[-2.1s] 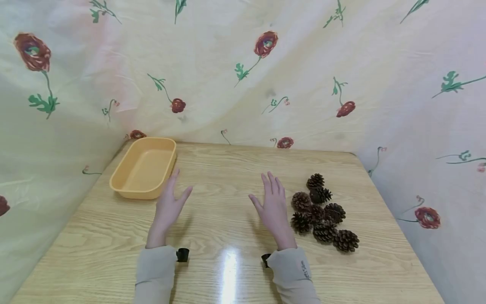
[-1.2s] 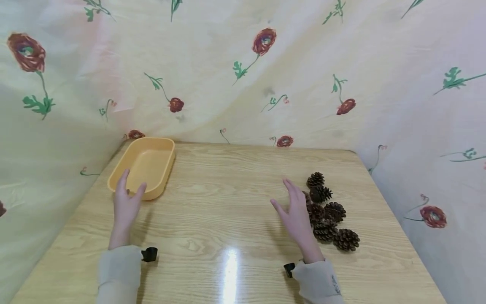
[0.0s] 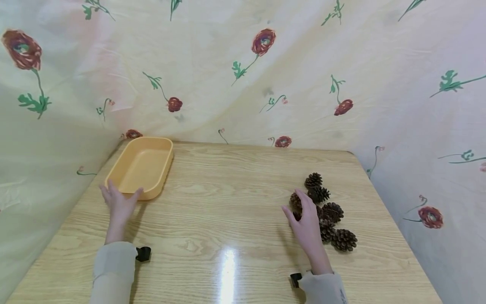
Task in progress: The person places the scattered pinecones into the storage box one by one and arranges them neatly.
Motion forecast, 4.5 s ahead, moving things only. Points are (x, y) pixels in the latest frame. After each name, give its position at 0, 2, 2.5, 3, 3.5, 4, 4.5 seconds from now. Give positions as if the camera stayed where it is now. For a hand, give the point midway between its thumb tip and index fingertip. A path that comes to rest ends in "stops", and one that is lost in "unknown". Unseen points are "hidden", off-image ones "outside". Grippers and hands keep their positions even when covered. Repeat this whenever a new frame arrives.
orange plastic storage box: (141, 168) hidden (154, 166) (162, 169) (170, 172) (181, 178) (196, 188)
right hand: (301, 198) (348, 212) (358, 225) (354, 233) (356, 233) (360, 234) (365, 232)

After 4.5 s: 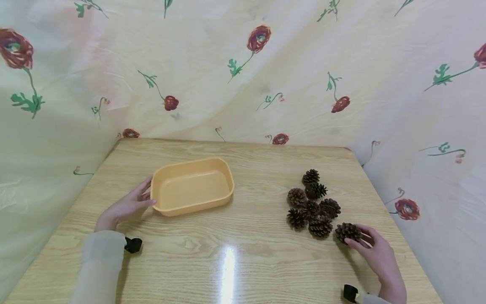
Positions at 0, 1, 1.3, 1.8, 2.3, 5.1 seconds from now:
orange plastic storage box: (192, 187) (208, 196) (211, 198) (220, 198) (221, 200) (226, 200)
brown pinecone: (348, 233) (315, 207) (302, 202) (285, 195) (266, 194) hidden
left hand: (165, 188) (181, 193) (184, 195) (192, 193) (195, 193) (201, 196)
right hand: (362, 231) (328, 204) (315, 202) (298, 195) (279, 193) unknown

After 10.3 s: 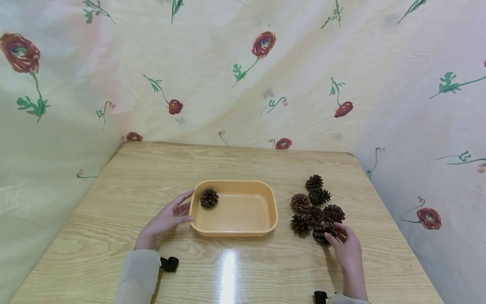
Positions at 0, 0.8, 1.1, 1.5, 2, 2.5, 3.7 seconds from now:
brown pinecone: (325, 233) (327, 233) (329, 233) (333, 232) (326, 223) (311, 220) (263, 204)
right hand: (343, 228) (346, 229) (347, 229) (350, 228) (342, 219) (327, 214) (277, 198)

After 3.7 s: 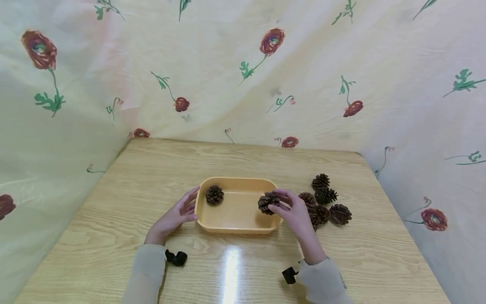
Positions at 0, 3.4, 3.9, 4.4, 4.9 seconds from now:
brown pinecone: (269, 203) (232, 198) stops
right hand: (283, 198) (251, 197) (261, 198) (271, 200) (281, 202)

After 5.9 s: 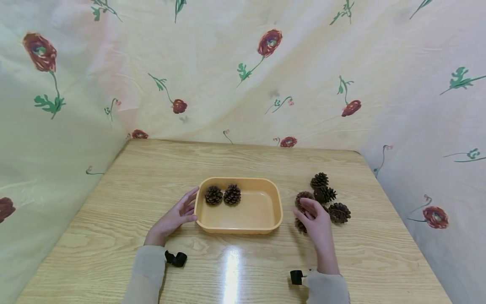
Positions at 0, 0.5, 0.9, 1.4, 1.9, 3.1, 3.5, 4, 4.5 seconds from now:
right hand: (309, 204) (318, 210) (325, 215) (323, 218) unknown

